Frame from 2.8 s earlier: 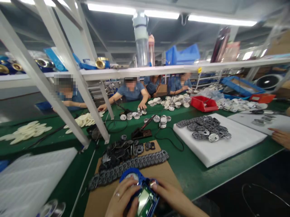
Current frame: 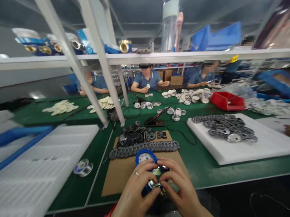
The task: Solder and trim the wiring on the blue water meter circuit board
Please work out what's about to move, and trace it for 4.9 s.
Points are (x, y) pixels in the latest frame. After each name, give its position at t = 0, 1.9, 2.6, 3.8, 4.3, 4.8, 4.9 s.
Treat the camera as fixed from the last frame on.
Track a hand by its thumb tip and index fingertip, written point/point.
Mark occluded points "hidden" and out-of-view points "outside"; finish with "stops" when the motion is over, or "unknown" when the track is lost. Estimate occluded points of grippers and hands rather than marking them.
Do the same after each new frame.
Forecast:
black and red soldering iron: (162, 113) (162, 113) (162, 113) (162, 113) (165, 111) (187, 113) (199, 122)
thin silver solder wire: (105, 161) (103, 160) (86, 193) hidden (117, 166) (129, 166) (130, 169)
left hand: (157, 187)/(156, 184) (108, 163)/(105, 162) outside unknown
right hand: (162, 182)/(161, 184) (179, 178)/(176, 177) (170, 216)/(159, 203) (173, 148)/(171, 152) (158, 115)/(158, 115) (179, 110)/(179, 112) (186, 116)/(186, 116)

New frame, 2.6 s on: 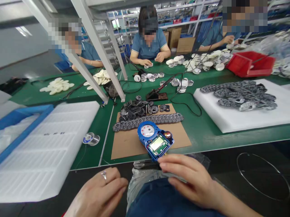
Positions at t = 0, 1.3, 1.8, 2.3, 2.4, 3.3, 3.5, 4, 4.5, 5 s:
black and red soldering iron: (167, 83) (167, 83) (169, 81) (196, 79) (211, 88) (224, 134) (224, 134) (224, 133) (225, 133) (227, 134)
thin silver solder wire: (80, 163) hidden (109, 141) (123, 140) (124, 142) (129, 143) stops
right hand: (172, 177)/(161, 167) (177, 119)/(174, 122) (161, 86)/(160, 87) (187, 76)/(186, 79) (196, 81)/(196, 82) (197, 135)/(199, 134) stops

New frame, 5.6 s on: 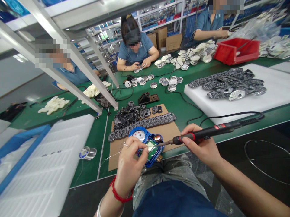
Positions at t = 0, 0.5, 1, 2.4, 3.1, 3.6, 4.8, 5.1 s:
black and red soldering iron: (205, 133) (210, 132) hidden (223, 135) (223, 140) (220, 141) (209, 142) (209, 142)
thin silver solder wire: (113, 155) (89, 158) hidden hidden hidden hidden hidden hidden
left hand: (145, 148)/(147, 152) (121, 152)/(123, 155) (62, 173)/(67, 172) (139, 147)/(142, 145) (151, 146)/(153, 145) (150, 145)/(152, 144) (153, 143)/(155, 136) (154, 142)/(156, 134)
right hand: (181, 138)/(183, 136) (190, 131)/(191, 129) unknown

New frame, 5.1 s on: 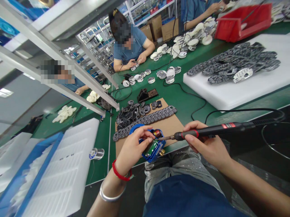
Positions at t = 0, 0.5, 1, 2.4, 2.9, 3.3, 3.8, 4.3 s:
black and red soldering iron: (208, 131) (206, 132) (206, 132) (206, 133) (207, 132) (212, 132) (215, 130) (210, 132)
right hand: (184, 135)/(184, 132) (183, 135)/(184, 132) (183, 136)/(183, 133) (183, 136)/(183, 134) (183, 136)/(184, 133) (189, 135)/(189, 131) (192, 134)/(192, 130) (187, 135)/(188, 132)

